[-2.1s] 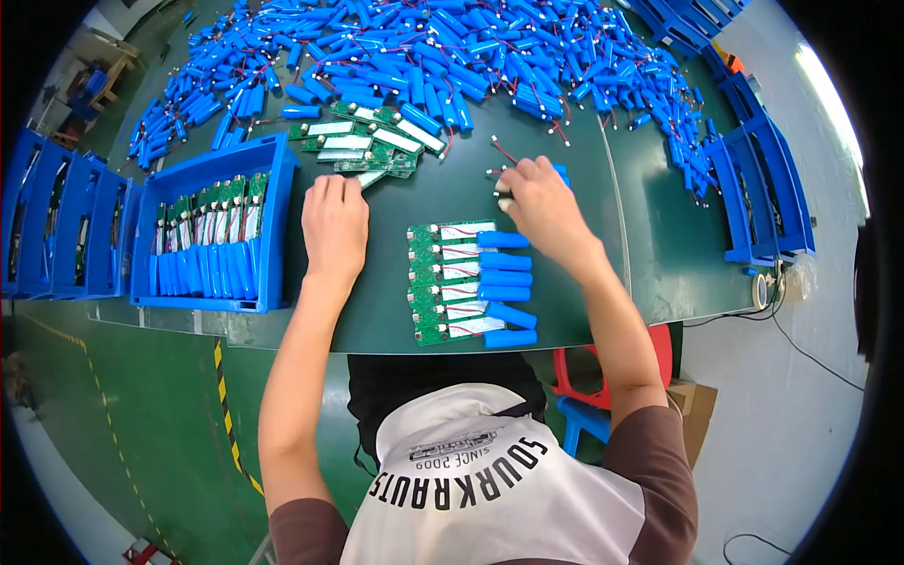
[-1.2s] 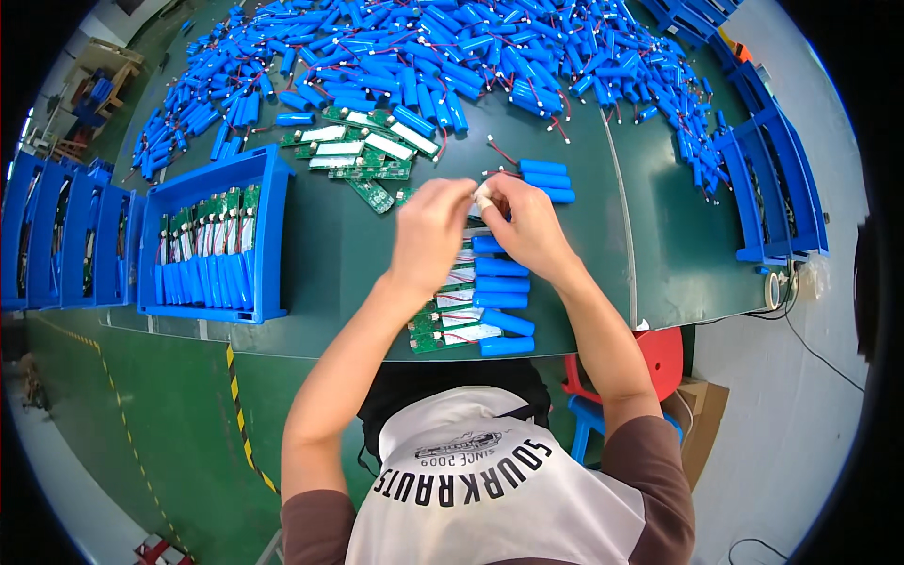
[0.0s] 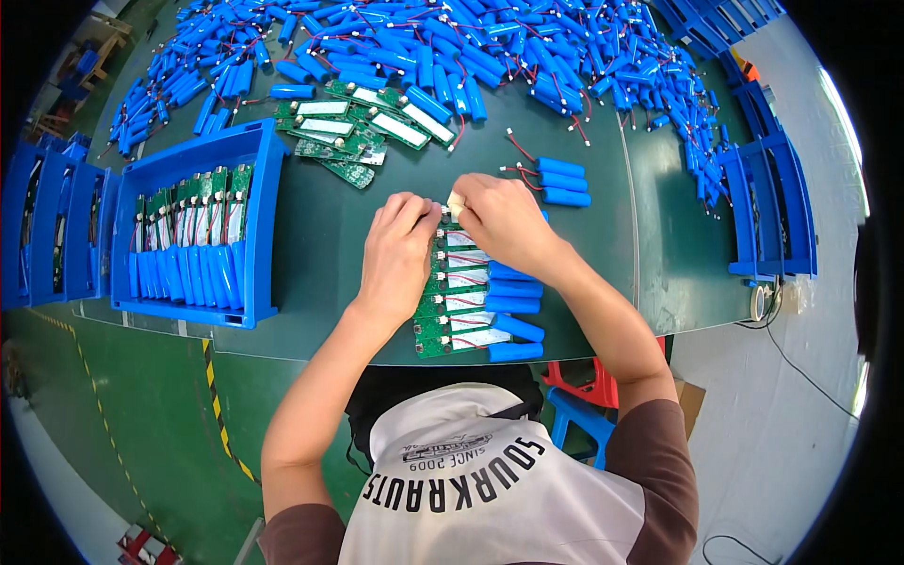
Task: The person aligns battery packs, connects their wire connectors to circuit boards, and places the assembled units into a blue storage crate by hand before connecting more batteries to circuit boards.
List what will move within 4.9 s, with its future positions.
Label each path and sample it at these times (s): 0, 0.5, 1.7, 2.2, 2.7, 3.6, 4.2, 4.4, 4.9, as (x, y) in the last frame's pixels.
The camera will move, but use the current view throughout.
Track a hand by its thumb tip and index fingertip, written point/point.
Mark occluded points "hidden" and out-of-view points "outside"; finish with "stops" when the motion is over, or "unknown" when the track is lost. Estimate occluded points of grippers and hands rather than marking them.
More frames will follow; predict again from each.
green circuit board: (339, 154) (339, 154) (440, 188) (445, 197) (448, 200) (469, 196) stops
green circuit board: (422, 120) (422, 120) (422, 120) (422, 120) (422, 120) (434, 149) (451, 160) (457, 164) (450, 170)
left hand: (427, 233)/(438, 209) (424, 226)/(433, 212) (472, 181)/(477, 161) (429, 208)/(434, 188) (435, 208)/(437, 194) (479, 174)/(478, 166) (487, 162)/(486, 143) (440, 144)/(445, 127) (427, 186)/(436, 169)
right hand: (465, 208)/(464, 200) (485, 203)/(490, 195) (492, 182)/(496, 178) (464, 189)/(463, 182) (460, 189)/(456, 180) (509, 161)/(512, 135) (496, 165)/(494, 156) (497, 160)/(499, 155) (462, 158)/(470, 159)

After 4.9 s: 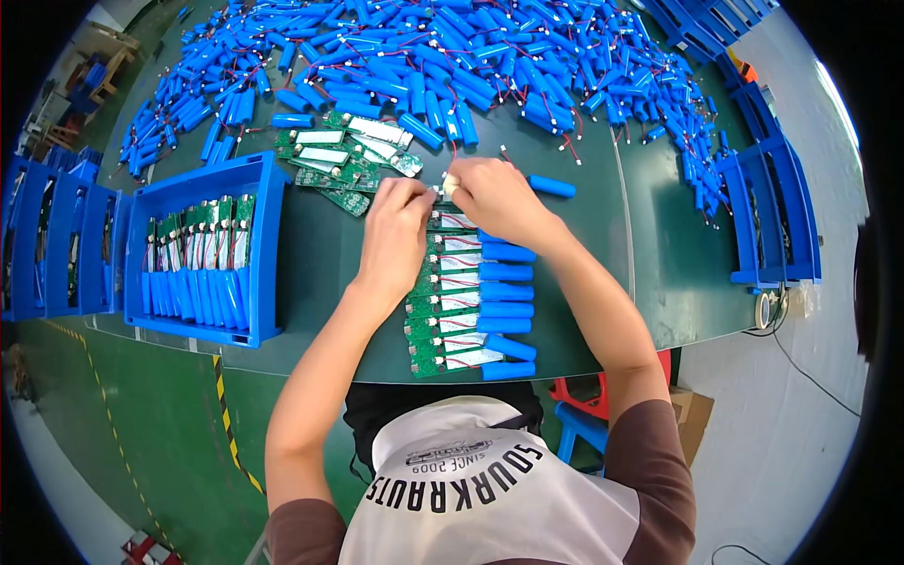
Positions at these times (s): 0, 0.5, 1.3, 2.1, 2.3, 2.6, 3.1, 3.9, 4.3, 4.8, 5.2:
bunch of battery and circuit board units: (470, 331) (470, 331) (470, 331) (421, 324) (426, 320) (413, 322) (428, 310) (434, 290) (424, 291) (139, 262) (167, 252)
bunch of battery and circuit board units: hidden hidden (479, 231) (480, 243) (483, 247) (480, 247) (493, 259) (502, 249) (490, 259) (300, 235) (272, 231)
left hand: (421, 211)/(430, 194) (426, 220)/(427, 201) (425, 214)/(433, 196) (460, 325)/(454, 251) (443, 348)/(427, 282) (469, 377)/(439, 319) (486, 351)/(448, 295) (497, 320)/(467, 271) (472, 327)/(454, 273) (186, 293)/(156, 237) (197, 293)/(191, 241)
right hand: (455, 182)/(463, 183) (452, 195)/(461, 193) (470, 183)/(466, 176) (517, 259)/(517, 215) (548, 270)/(542, 227) (487, 346)/(471, 276) (490, 360)/(469, 298) (500, 336)/(487, 265) (483, 338)/(478, 262) (310, 357)/(297, 227) (280, 333)/(272, 221)

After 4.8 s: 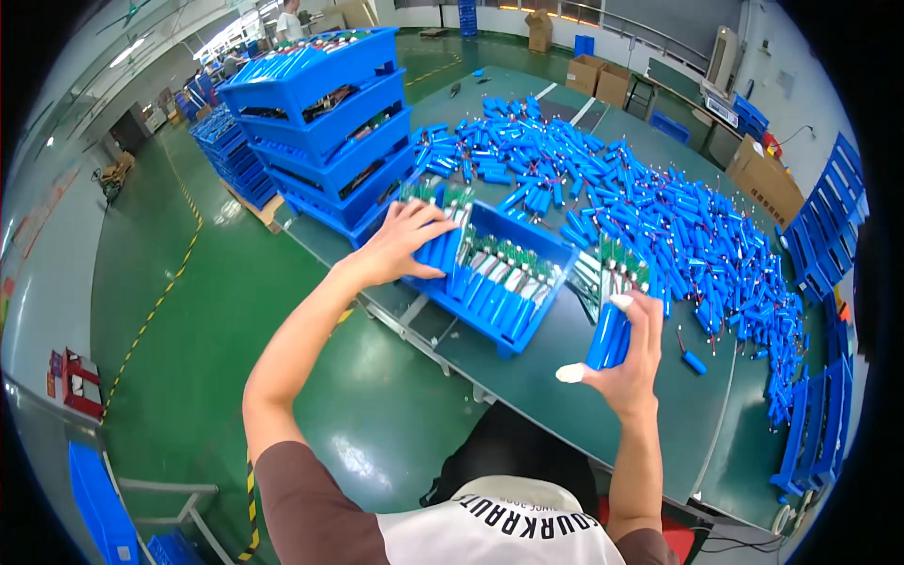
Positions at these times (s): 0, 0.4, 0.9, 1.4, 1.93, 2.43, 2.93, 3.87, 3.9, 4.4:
bunch of battery and circuit board units: (435, 230) (435, 244) (442, 249) (440, 252) (439, 255) (430, 248) stops
bunch of battery and circuit board units: (617, 304) (581, 293) (547, 290) (559, 313) (567, 313) (514, 268) (518, 289) stops
pile of green circuit boards: (589, 282) (589, 282) (589, 282) (589, 282) (589, 282) (589, 282) (589, 282) (593, 295) (594, 299) (623, 334)
left hand: (439, 281)/(460, 229) (431, 288)/(452, 253) (453, 263)/(445, 251) (458, 261)/(442, 253) (452, 262)/(447, 259) (388, 251)/(394, 242) (493, 312)/(494, 281) (565, 392)/(579, 378) (563, 386)/(576, 371) (602, 379)/(623, 333)
right hand: (550, 377)/(618, 299) (521, 355)/(579, 288) (502, 350)/(550, 285) (512, 365)/(559, 304) (518, 364)/(569, 306) (459, 305)/(502, 258) (558, 303)/(572, 286) (565, 310)/(574, 276) (567, 318)/(574, 285) (680, 366)/(690, 348)

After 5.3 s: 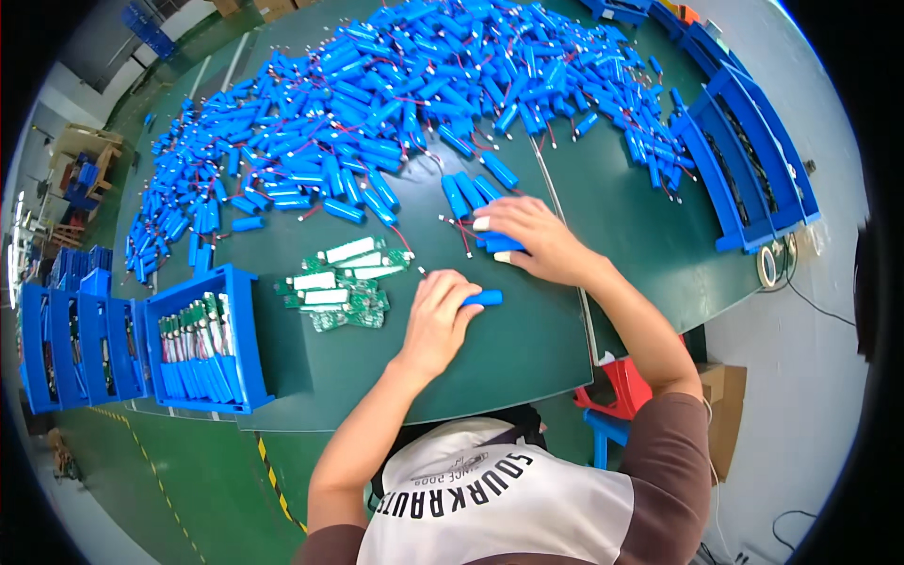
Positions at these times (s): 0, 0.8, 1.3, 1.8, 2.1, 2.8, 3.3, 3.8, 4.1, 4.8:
blue battery pack: (480, 298) (489, 330) (487, 337) (489, 336) (488, 333) (493, 351) (484, 353) (486, 356) stops
blue battery pack: (501, 246) (484, 315) (491, 321) (492, 320) (493, 318) (497, 336) (483, 339) stops
blue battery pack: hidden (509, 239) (552, 230) (492, 305) (497, 302) (503, 321) (484, 324) stops
blue battery pack: hidden (504, 220) (504, 220) (504, 220) (510, 225) (507, 310) (484, 308) stops
blue battery pack: (455, 196) (455, 196) (455, 196) (455, 196) (455, 196) (455, 196) (453, 245) (487, 295) stops
blue battery pack: (470, 191) (470, 191) (470, 191) (470, 191) (470, 191) (470, 191) (470, 191) (446, 178) (487, 266) (485, 283)
left hand: (478, 307)/(476, 290) (478, 338)/(481, 322) (479, 347)/(487, 314) (484, 342)/(489, 311) (484, 344)/(494, 297) (496, 360)/(503, 312) (503, 359)/(489, 301) (508, 357)/(484, 291) (507, 358)/(481, 290) (509, 357)/(487, 277)
right hand: (503, 254)/(484, 220) (495, 299)/(493, 289) (549, 248)/(546, 226) (518, 296)/(503, 272) (533, 232)/(518, 210) (535, 305)/(521, 292) (472, 245)/(457, 239) (440, 180)/(437, 147) (503, 273)/(483, 256) (487, 192)/(475, 161)

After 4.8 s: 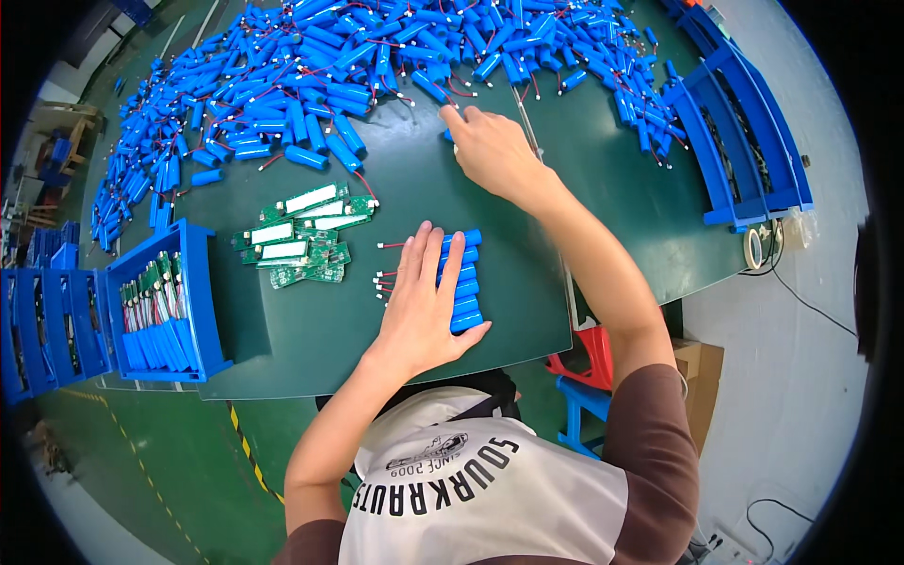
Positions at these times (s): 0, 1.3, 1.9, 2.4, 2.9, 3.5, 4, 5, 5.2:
blue battery pack: (460, 322) (461, 323) (478, 305) (492, 290) (492, 290) (492, 290) (492, 290) (481, 292) (454, 307)
blue battery pack: (458, 307) (456, 308) (474, 288) (489, 271) stops
blue battery pack: (456, 290) (456, 292) (472, 272) (485, 255) stops
blue battery pack: (455, 273) (453, 277) (469, 256) (482, 239) stops
blue battery pack: (455, 256) (454, 260) (468, 240) (479, 224) stops
blue battery pack: (458, 239) (452, 243) (465, 224) (475, 209) stops
blue battery pack: (460, 140) (446, 229) (470, 195) stops
blue battery pack: hidden (442, 215) (465, 181) stops
left hand: (482, 320)/(459, 232) (474, 341)/(423, 234) unknown
right hand: (462, 144)/(451, 110) (469, 224)/(457, 187) (490, 220)/(482, 183) (488, 163)/(462, 160) (487, 166)/(453, 160) (486, 170)/(453, 151) (500, 172)/(459, 151) (437, 305)/(434, 293) (425, 312)/(422, 299)

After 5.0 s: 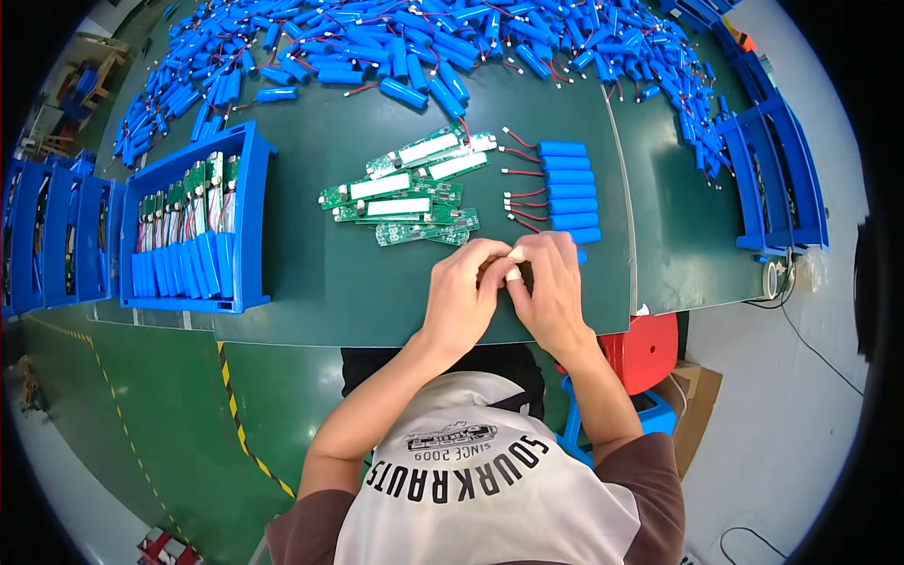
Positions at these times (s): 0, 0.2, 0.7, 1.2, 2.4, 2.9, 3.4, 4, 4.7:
blue battery pack: (565, 258) (537, 269) (520, 267) (558, 286) hidden (520, 291) stops
blue battery pack: (576, 236) (576, 236) (576, 236) (576, 236) (576, 236) (568, 243) (559, 249) (565, 253) (565, 253)
blue battery pack: (575, 220) (575, 220) (575, 220) (575, 220) (575, 220) hidden hidden (589, 234) hidden
green circuit board: (393, 208) (393, 208) (395, 208) (458, 289) (448, 290) (464, 295) stops
green circuit board: (427, 229) (427, 229) (427, 229) (427, 229) (427, 229) (443, 221) (472, 266) (472, 266) (463, 267)
left hand: (506, 260)/(508, 249) (488, 268)/(493, 254) (345, 197)/(343, 179) (449, 296)/(446, 273) (440, 305)/(445, 288) (399, 241)/(405, 228) (460, 257)/(466, 237) (472, 251)/(480, 228) (423, 273)/(422, 258)
right hand: (512, 267)/(515, 254) (499, 272)/(503, 257) (487, 256)/(484, 240) (496, 287)/(495, 276) (472, 288)/(467, 277) (543, 217)/(542, 207) (538, 214)/(538, 203) (562, 223)/(559, 214) (488, 255)/(489, 248)

